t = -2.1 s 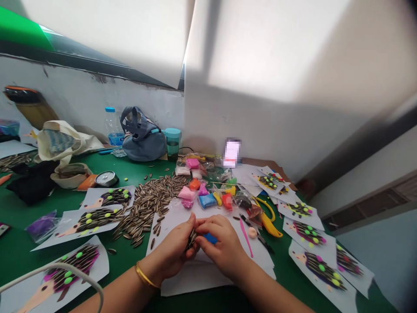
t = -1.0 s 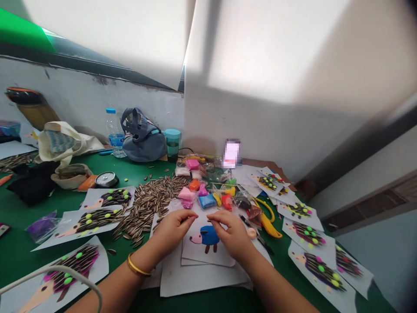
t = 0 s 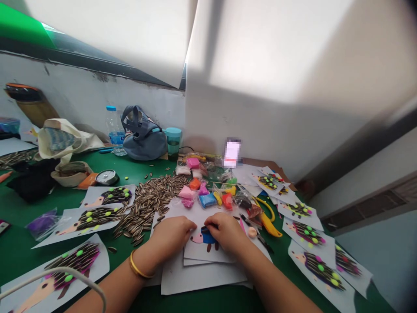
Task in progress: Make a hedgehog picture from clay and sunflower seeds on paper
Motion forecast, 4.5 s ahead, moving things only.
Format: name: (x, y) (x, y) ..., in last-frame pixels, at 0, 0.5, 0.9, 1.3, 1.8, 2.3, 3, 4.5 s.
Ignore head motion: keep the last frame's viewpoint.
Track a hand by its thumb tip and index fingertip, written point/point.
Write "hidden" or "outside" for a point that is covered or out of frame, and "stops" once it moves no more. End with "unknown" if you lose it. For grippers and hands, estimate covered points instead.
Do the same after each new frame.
left hand: (189, 230)/(195, 230) (189, 232)/(199, 228) (191, 234)/(202, 230) (191, 236)/(202, 232) (191, 238)/(200, 235) (191, 236)/(201, 233) (192, 237)/(201, 234) (205, 220)/(199, 230)

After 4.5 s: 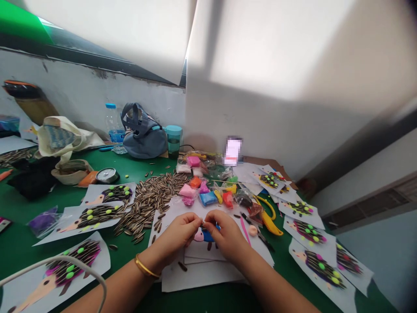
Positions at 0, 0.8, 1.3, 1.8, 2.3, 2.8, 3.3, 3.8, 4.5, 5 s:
single sunflower seed: hidden hidden hidden hidden (214, 217) (216, 221) (219, 226) (210, 230) stops
left hand: (205, 218)/(200, 228) (192, 226)/(202, 222) (192, 230)/(204, 224) (192, 230)/(204, 224) (192, 228)/(203, 223) (193, 228)/(203, 224) (187, 227)/(195, 222) (188, 228)/(196, 223) (194, 238)/(204, 234) (196, 238)/(204, 236)
right hand: (206, 222)/(206, 226) (212, 221)/(209, 223) (212, 222)/(208, 225) (211, 223)/(207, 226) (217, 218)/(211, 218) (211, 221)/(208, 222) (225, 226)/(222, 229) (216, 230)/(215, 233) stops

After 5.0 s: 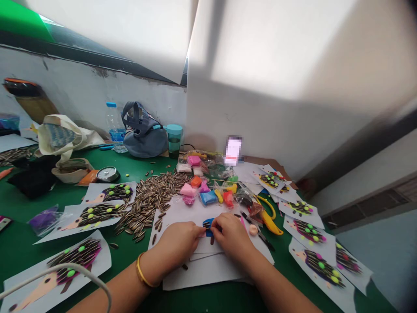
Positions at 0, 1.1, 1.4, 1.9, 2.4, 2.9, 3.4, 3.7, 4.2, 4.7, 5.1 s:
left hand: (197, 237)/(204, 235) (200, 211)/(215, 234) (209, 220)/(206, 234) (211, 224)/(205, 233) (197, 220)/(199, 224) (199, 233)/(207, 233) (198, 239)/(208, 238) (198, 238)/(208, 237) (199, 208)/(213, 221) (205, 216)/(216, 236) (210, 222)/(211, 241)
right hand: (214, 227)/(213, 232) (204, 237)/(198, 238) (213, 227)/(211, 236) (210, 234)/(206, 230) (216, 230)/(214, 232) (214, 230)/(212, 233) (212, 230)/(213, 236) (212, 232)/(213, 235) (209, 233)/(203, 229) (206, 239)/(201, 238) (209, 239)/(206, 240)

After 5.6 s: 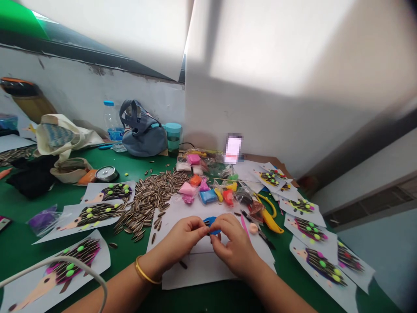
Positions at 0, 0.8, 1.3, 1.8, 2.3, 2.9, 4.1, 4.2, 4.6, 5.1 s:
left hand: (212, 228)/(207, 236) (197, 229)/(202, 231) (198, 239)/(209, 237) (200, 241)/(207, 241) (193, 216)/(199, 213) (193, 216)/(199, 213) (194, 216)/(199, 214) (195, 216)/(199, 215) (193, 223)/(200, 217) (194, 228)/(199, 227)
right hand: (214, 235)/(210, 235) (216, 232)/(214, 235) (216, 232)/(214, 236) (215, 232)/(215, 236) (210, 234)/(211, 236) (212, 236)/(212, 238) (224, 219)/(221, 224) (227, 213)/(225, 217) (225, 222)/(220, 222) (220, 219)/(216, 220)

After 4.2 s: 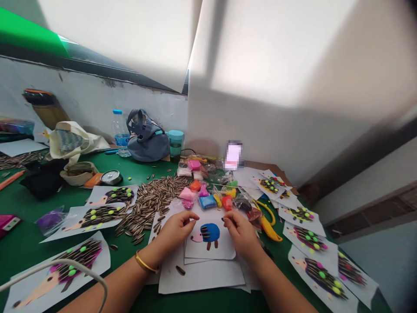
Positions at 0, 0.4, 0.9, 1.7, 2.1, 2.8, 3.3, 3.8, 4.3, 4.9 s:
paper with blue clay hedgehog: (210, 235) (209, 235) (211, 237) (209, 242) stops
single sunflower seed: (223, 219) (219, 227) (214, 223) (208, 229) (206, 231) stops
left hand: (194, 221)/(198, 220) (192, 228)/(199, 222) (193, 233)/(198, 232) (195, 231)/(203, 226) (194, 233)/(203, 231) stops
right hand: (226, 219)/(223, 223) (223, 228)/(218, 228) (219, 225)/(215, 226) (216, 230)/(209, 232) (214, 231)/(207, 233) (212, 231)/(205, 235) (215, 230)/(208, 229) (213, 232)/(210, 235) stops

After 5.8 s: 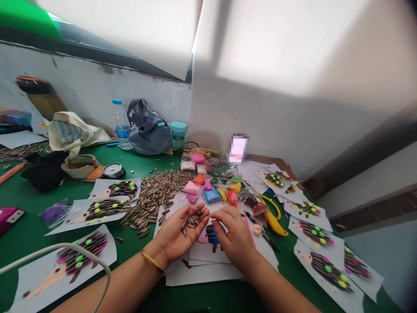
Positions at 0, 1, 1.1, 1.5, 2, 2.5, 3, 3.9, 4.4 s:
left hand: (191, 206)/(200, 204) (201, 215)/(205, 216) (201, 218)/(205, 218) (200, 221)/(205, 220) (199, 223)/(206, 221) unknown
right hand: (216, 221)/(209, 217) (224, 222)/(217, 220) (223, 222)/(217, 223) (222, 221)/(216, 221) (220, 224)/(214, 222) stops

